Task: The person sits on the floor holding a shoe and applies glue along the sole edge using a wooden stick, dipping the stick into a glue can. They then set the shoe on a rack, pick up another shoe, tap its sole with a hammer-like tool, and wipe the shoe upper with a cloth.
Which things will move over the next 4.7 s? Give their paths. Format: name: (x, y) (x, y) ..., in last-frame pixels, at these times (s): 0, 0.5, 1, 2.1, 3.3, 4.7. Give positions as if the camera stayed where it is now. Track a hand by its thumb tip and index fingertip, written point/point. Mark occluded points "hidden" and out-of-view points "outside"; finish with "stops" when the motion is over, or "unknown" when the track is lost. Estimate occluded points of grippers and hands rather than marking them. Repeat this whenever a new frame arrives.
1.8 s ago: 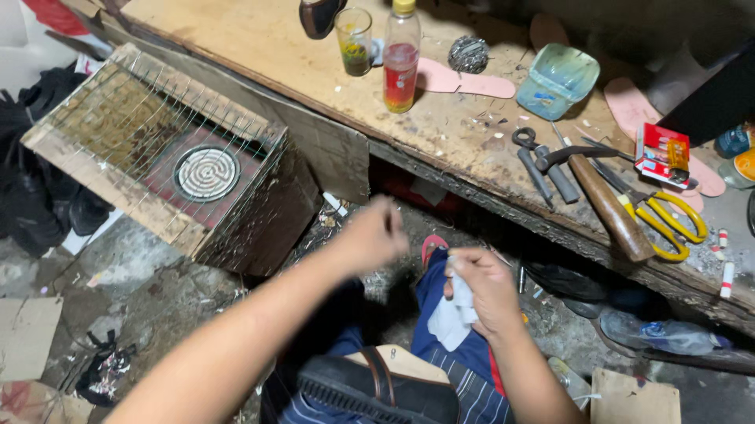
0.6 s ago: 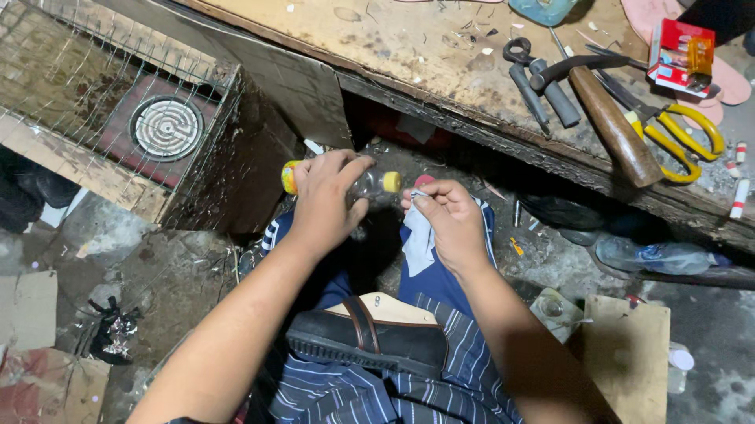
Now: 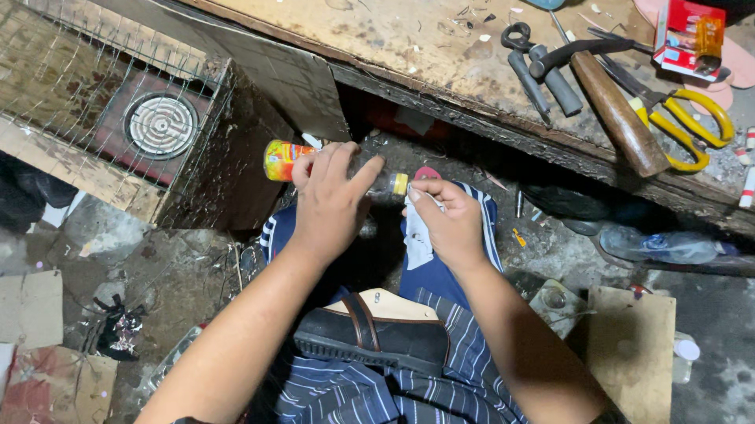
plastic bottle with yellow cap: (334, 172) (329, 170) (329, 170) hidden (343, 82) hidden
small white cloth: (416, 238) (417, 238) (415, 238) (413, 238) (379, 311) (357, 310)
black strap shoe on wooden last: (372, 332) (372, 332) (372, 332) (372, 332) (306, 302) (318, 303)
right hand: (414, 196)/(410, 186) (414, 195)/(408, 187) (414, 196)/(410, 188) (409, 202)/(405, 193) (382, 280)/(375, 277) (343, 316)/(342, 311)

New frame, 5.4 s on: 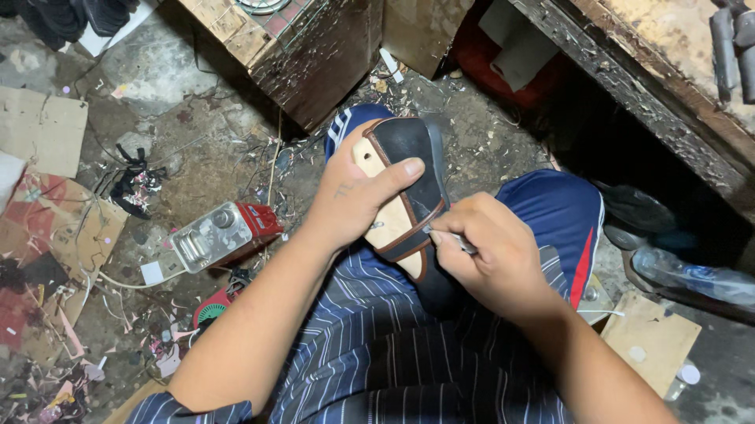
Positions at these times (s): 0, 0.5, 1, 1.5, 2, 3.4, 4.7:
small white cloth: (458, 241) (459, 237) (469, 224) (468, 216) (470, 209) hidden (421, 233)
black strap shoe on wooden last: (408, 210) (424, 215) (427, 214) (425, 215) (423, 215) (371, 261) (365, 260)
left hand: (415, 168)/(406, 133) (441, 178)/(427, 131) (445, 174)/(428, 125) (439, 173)/(427, 131) (431, 171)/(421, 134) (421, 200)/(424, 204) (414, 197)/(412, 202)
right hand: (442, 231)/(444, 223) (447, 226)/(453, 221) (449, 216)/(454, 210) (446, 212)/(449, 205) (451, 202)/(453, 193) (411, 261)/(403, 250) (429, 239)/(425, 232)

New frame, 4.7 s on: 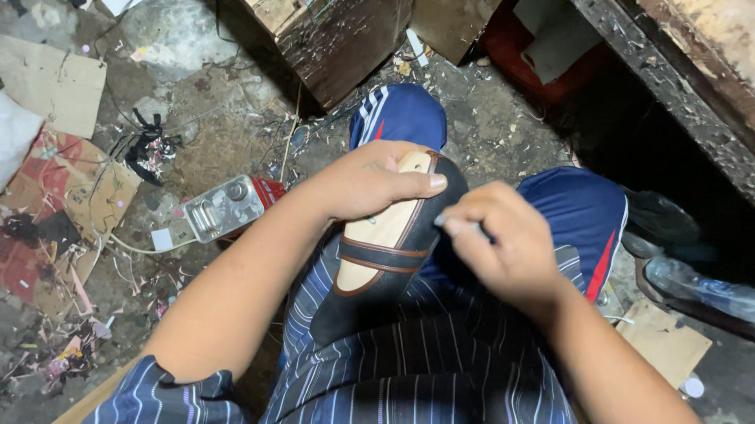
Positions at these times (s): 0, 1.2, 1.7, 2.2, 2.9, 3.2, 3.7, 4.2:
small white cloth: (444, 221) (415, 232) hidden hidden (439, 223) (429, 196) (460, 193) hidden
black strap shoe on wooden last: (382, 245) (375, 243) (376, 244) (378, 244) (385, 199) (382, 182) (423, 206) (427, 205)
left hand: (439, 184)/(435, 190) (420, 173)/(420, 182) (426, 174)/(425, 184) (427, 176)/(422, 188) (371, 109)/(389, 103) (375, 111)/(374, 96) (410, 150)/(408, 133) (424, 148)/(417, 134)
right hand: (451, 229)/(447, 221) (419, 231)/(422, 227) (416, 226)/(422, 221) (417, 223)/(423, 216) (451, 186)/(445, 182) (442, 166)/(436, 161) (468, 196)/(463, 190) (450, 193)/(455, 187)

